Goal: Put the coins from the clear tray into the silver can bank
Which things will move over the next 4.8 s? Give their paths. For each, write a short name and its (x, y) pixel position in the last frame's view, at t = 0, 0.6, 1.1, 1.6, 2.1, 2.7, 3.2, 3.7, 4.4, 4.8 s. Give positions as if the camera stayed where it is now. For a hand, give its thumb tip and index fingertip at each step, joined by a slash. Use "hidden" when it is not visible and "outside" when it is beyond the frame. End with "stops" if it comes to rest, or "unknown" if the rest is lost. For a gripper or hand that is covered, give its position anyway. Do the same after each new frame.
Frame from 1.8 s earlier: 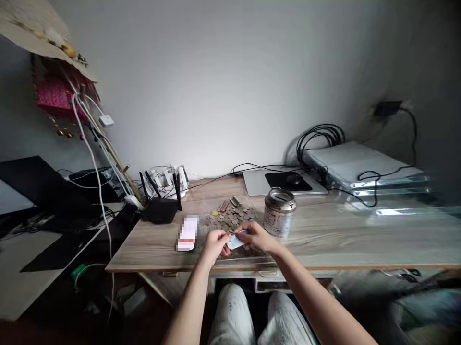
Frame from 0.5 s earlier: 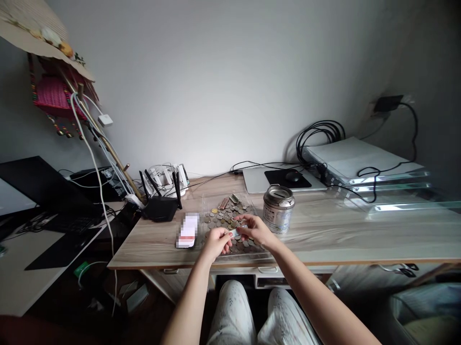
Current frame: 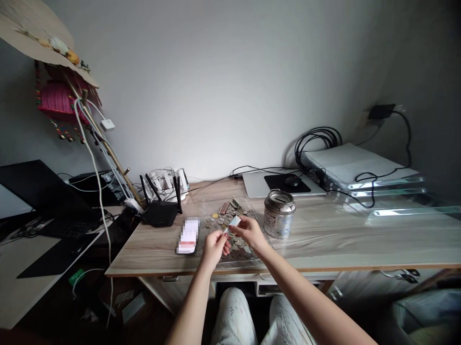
light blue banknote: (234, 222) (277, 188) hidden hidden hidden hidden hidden hidden hidden hidden
folded reddish-brown banknote: (224, 208) (224, 208) (224, 208) (224, 208) (225, 215) (225, 225) (229, 225) (229, 224) (239, 220) (275, 191)
right hand: (229, 227)/(231, 228) (283, 193)/(281, 192) (277, 197)/(273, 189) (249, 204)/(243, 195) unknown

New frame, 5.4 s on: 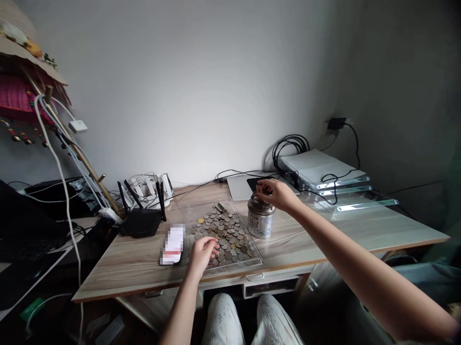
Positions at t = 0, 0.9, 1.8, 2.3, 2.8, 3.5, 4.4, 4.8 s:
folded green banknote: (221, 208) hidden (209, 233) (212, 234) (214, 238) (242, 196) hidden hidden
left hand: (216, 239)/(218, 240) (212, 238)/(215, 240) (208, 236)/(208, 237) (208, 234)/(209, 239) (213, 238)/(214, 236) (215, 240)/(215, 241) (214, 239)/(215, 241) (211, 237)/(213, 241)
right hand: (258, 195)/(258, 188) (217, 205)/(220, 203) (214, 236)/(215, 240) (213, 238)/(217, 241) (216, 237)/(217, 238) (241, 199)/(242, 200) (261, 200)/(260, 197) (259, 199)/(256, 194)

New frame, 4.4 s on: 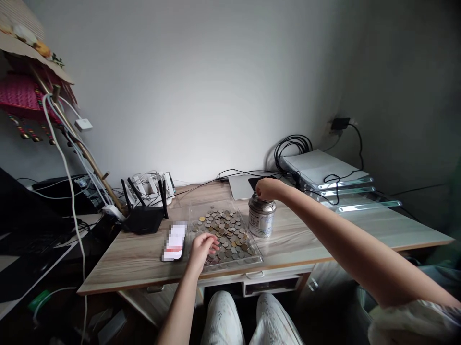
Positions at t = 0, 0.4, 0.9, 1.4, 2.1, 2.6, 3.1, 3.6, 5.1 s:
handful of coins: hidden hidden hidden hidden (214, 231) (217, 236) (219, 236) (223, 239) (228, 242)
left hand: (215, 237)/(216, 239) (212, 235)/(215, 238) (198, 232)/(202, 231) (204, 234)/(207, 231) (209, 224)/(213, 224) (215, 230)/(215, 230) (218, 230)/(219, 229) (224, 229)/(228, 230) (232, 231)/(230, 233)
right hand: (262, 199)/(261, 196) (260, 198)/(257, 194) (236, 213)/(232, 204) (215, 242)/(211, 225) (213, 222)/(211, 222) (224, 231)/(216, 230) (225, 231)/(224, 231) (265, 197)/(264, 196) (264, 197)/(261, 197)

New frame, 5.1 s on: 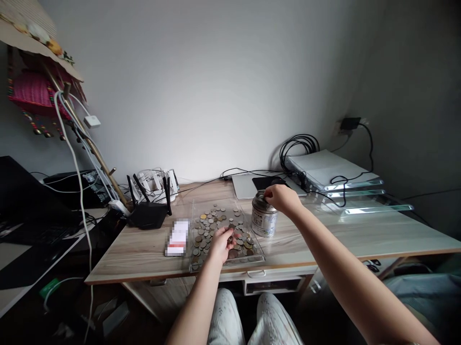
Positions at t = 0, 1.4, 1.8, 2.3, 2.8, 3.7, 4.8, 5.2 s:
left hand: (235, 229)/(233, 231) (233, 230)/(226, 221) (232, 232)/(232, 227) (232, 230)/(230, 224) (230, 231)/(230, 226) (230, 228)/(230, 229) (230, 237)/(231, 226) (229, 229)/(227, 225)
right hand: (268, 196)/(266, 196) (234, 228)/(229, 228) (257, 198)/(253, 195) (261, 196)/(257, 195) (244, 212)/(241, 212) (264, 197)/(263, 197) (261, 193)/(260, 191) (251, 203)/(248, 201)

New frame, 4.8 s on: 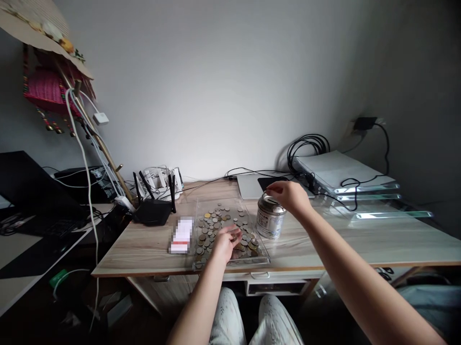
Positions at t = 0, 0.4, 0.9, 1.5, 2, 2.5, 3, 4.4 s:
left hand: (235, 238)/(235, 227) (234, 230)/(232, 225) (231, 227)/(234, 228) (226, 225)/(231, 226) (230, 227)/(235, 225) (229, 227)/(231, 225) (226, 259)/(226, 242) (229, 232)/(230, 228)
right hand: (268, 194)/(266, 192) (257, 204)/(254, 202) (237, 222)/(236, 222) (256, 210)/(252, 208) (256, 207)/(256, 208) (249, 217)/(248, 216) (238, 259)/(232, 247) (253, 197)/(252, 197)

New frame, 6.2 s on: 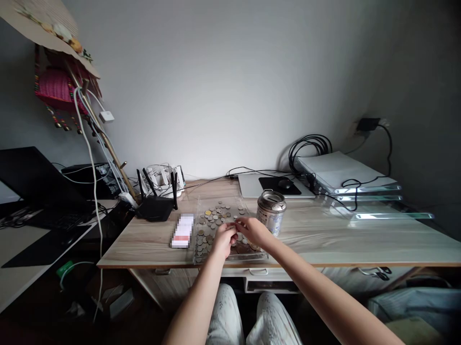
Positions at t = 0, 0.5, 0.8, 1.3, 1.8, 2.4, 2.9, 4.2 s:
right hand: (240, 223)/(238, 224) (270, 193)/(266, 190) (274, 194)/(271, 194) (244, 221)/(243, 222) (275, 196)/(275, 195) (242, 221)/(240, 221) (275, 195)/(273, 195) (272, 195)/(272, 195)

